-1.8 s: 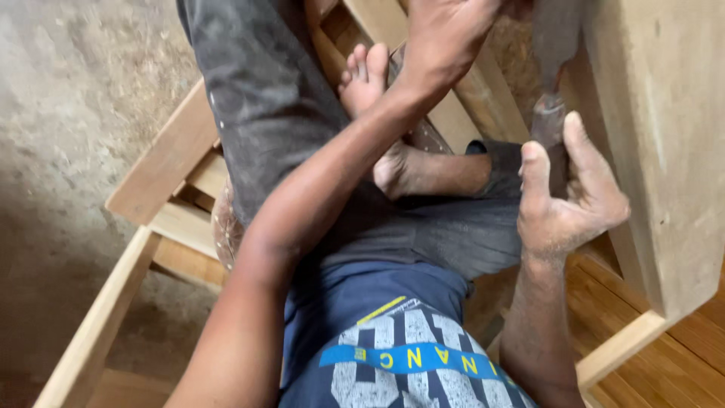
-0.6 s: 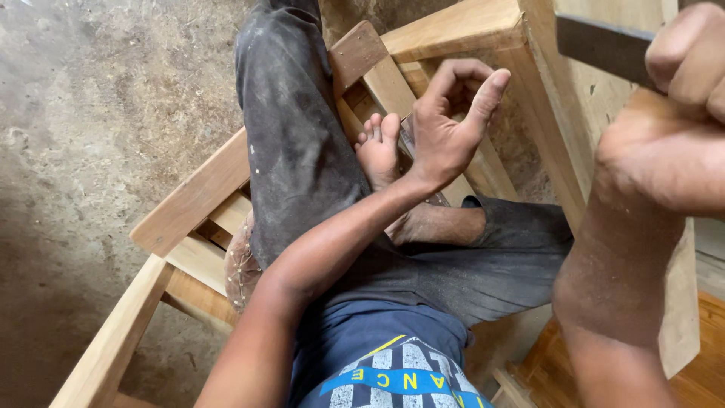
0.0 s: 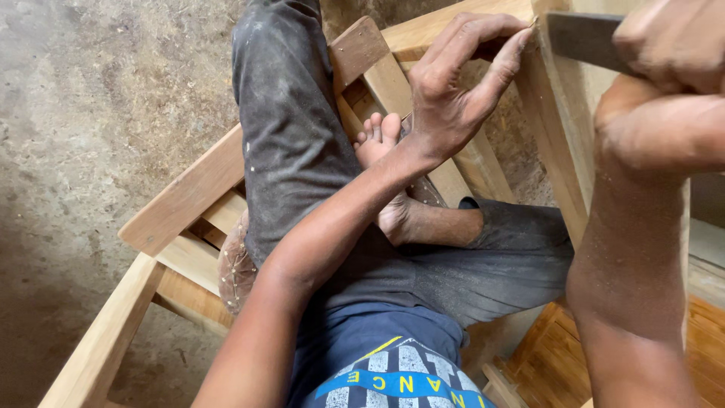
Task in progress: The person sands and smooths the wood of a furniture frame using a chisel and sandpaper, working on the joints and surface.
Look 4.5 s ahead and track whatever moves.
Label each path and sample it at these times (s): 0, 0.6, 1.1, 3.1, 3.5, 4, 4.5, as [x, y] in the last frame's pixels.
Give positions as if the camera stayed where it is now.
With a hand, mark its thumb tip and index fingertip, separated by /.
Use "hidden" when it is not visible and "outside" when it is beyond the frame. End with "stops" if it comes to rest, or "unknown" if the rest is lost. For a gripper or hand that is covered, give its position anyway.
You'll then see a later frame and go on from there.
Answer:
wide chisel with wooden handle: [621, 48] [645, 23] [609, 22] [670, 32] [640, 3] [390, 156] [450, 164]
left hand: [521, 42]/[520, 19] [525, 33]/[523, 13] [521, 35]/[516, 17] [511, 7]/outside [535, 41]/outside [507, 79]/[507, 29] [517, 67]/[525, 34]
right hand: [720, 69]/[692, 93] outside/[695, 69] [697, 32]/[677, 56] outside/[713, 64] [719, 24]/[673, 33] [309, 173]/[359, 160] [370, 183]/[418, 196]

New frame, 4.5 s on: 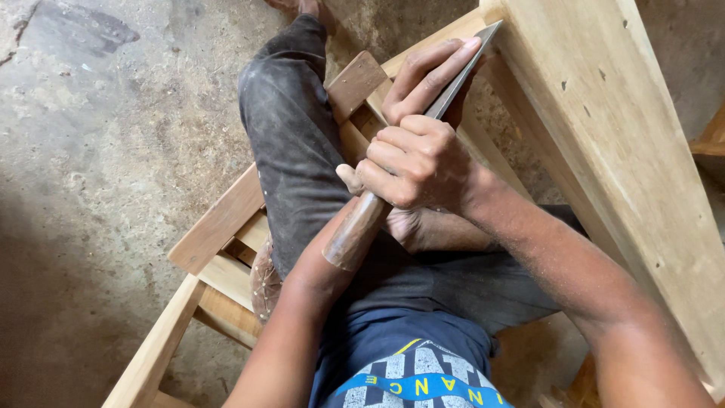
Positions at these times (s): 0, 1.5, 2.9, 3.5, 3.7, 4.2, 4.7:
wide chisel with wooden handle: [413, 145] [447, 167] [439, 172] [430, 156] [425, 152] [438, 152] [441, 149]
left hand: [460, 60]/[459, 33] [405, 137]/[403, 137] [406, 146]/[396, 143] [459, 117]/[467, 70] [447, 121]/[464, 65] [478, 115]/[479, 72] [477, 107]/[472, 68]
right hand: [346, 166]/[387, 172] [385, 164]/[409, 178] [376, 176]/[393, 173] [377, 174]/[393, 173] [371, 172]/[391, 173] [384, 177]/[397, 170] [376, 177]/[403, 175]

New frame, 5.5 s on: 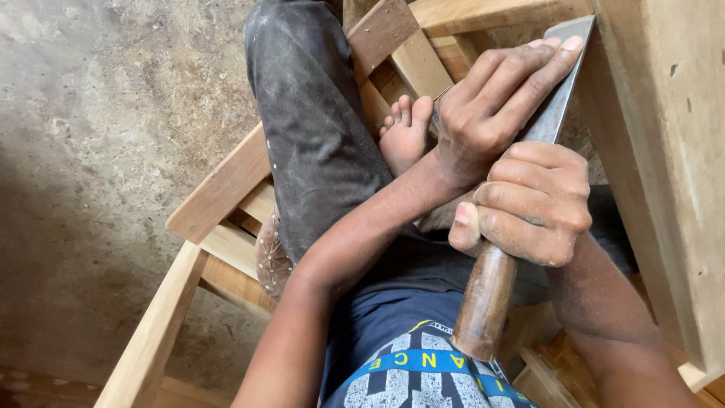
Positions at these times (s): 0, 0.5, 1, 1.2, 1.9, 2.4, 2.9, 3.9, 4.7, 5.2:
wide chisel with wooden handle: [530, 170] [525, 172] [525, 169] [524, 168] [530, 178] [531, 172] [536, 161] [515, 204] [503, 76] [508, 63]
left hand: [555, 83]/[571, 36] [557, 96]/[574, 50] [561, 90]/[576, 44] [559, 90]/[574, 45] [542, 89]/[568, 44] [552, 80]/[572, 31] [542, 78]/[560, 31] [529, 160]/[547, 143] [509, 137]/[517, 99] [475, 117]/[474, 82]
right hand: [456, 193]/[476, 205] [450, 190]/[473, 212] [447, 187]/[473, 208] [452, 187]/[474, 207] [475, 202]/[494, 215] [466, 193]/[490, 208] [470, 164]/[500, 183] [519, 217]/[505, 202] [502, 78]/[510, 49] [486, 85]/[488, 64]

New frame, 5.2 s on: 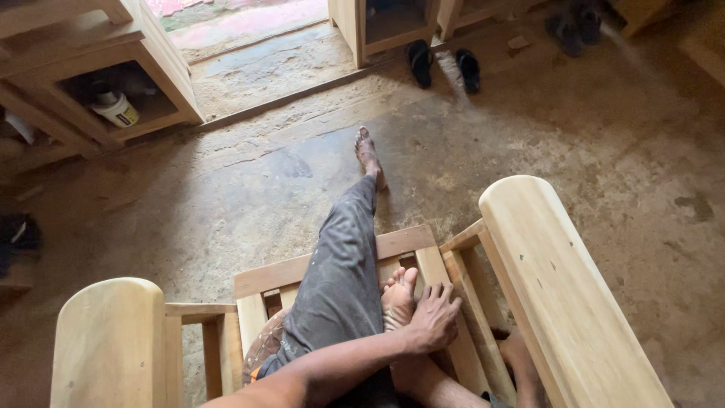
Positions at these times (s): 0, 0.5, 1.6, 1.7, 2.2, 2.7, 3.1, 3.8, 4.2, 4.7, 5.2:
folded reddish-brown sandpaper: hidden [456, 301] [477, 239] [479, 240] [475, 241] [482, 238] [482, 237] [483, 241] [484, 243] [482, 242] [476, 251]
left hand: [453, 330]/[454, 303] [460, 290]/[458, 307] [478, 242]/[483, 232] [481, 247]/[483, 236] [488, 250]/[481, 241] [491, 247]/[481, 240] [492, 245]/[482, 239] [495, 250]/[485, 244] [493, 252]/[483, 246] [492, 256]/[484, 249] [484, 256]/[477, 252]
right hand: [481, 341]/[487, 331] [499, 324]/[499, 318] [404, 359]/[423, 344] [402, 352]/[421, 338] [391, 304]/[414, 296] [390, 299]/[413, 291] [391, 303]/[414, 295] [395, 300]/[418, 291] [394, 301]/[417, 293] [402, 304]/[426, 296] [411, 305]/[435, 299]

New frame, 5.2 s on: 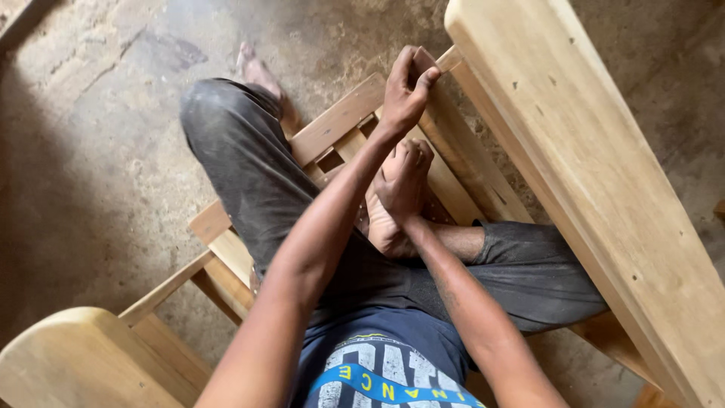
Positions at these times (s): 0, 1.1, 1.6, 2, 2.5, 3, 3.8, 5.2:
folded reddish-brown sandpaper: [423, 63] [466, 40] [438, 54] [433, 53] [461, 55] [442, 70] [438, 39] [468, 37]
left hand: [434, 65]/[423, 62] [483, 48]/[461, 24] [451, 51]/[440, 37] [447, 46]/[427, 35] [469, 53]/[457, 45] [456, 60]/[446, 51] [432, 29]/[452, 17] [454, 33]/[462, 24]
right hand: [372, 161]/[394, 141] [359, 160]/[373, 133] [356, 146]/[373, 118] [359, 147]/[375, 118] [357, 149]/[374, 120] [359, 153]/[376, 123] [358, 146]/[375, 116] [367, 155]/[385, 124]

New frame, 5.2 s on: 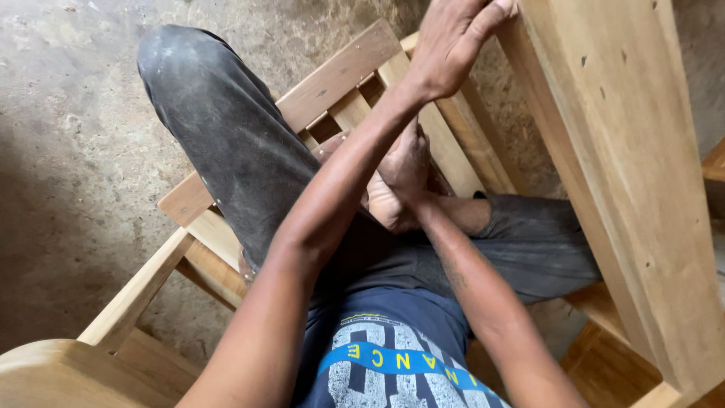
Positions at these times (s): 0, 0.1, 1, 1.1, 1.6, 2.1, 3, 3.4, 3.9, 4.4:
folded reddish-brown sandpaper: [505, 9] [495, 12] [414, 33] [432, 72] [538, 196] [564, 158] [554, 130] [555, 124] [549, 112] [540, 80]
right hand: [370, 137]/[390, 101] [371, 137]/[391, 102] [413, 150]/[425, 110] [449, 164]/[451, 122] [551, 193]/[545, 177] [557, 158]/[573, 144] [541, 161]/[570, 124] [551, 139]/[579, 115] [544, 121]/[559, 96] [541, 112]/[551, 88]

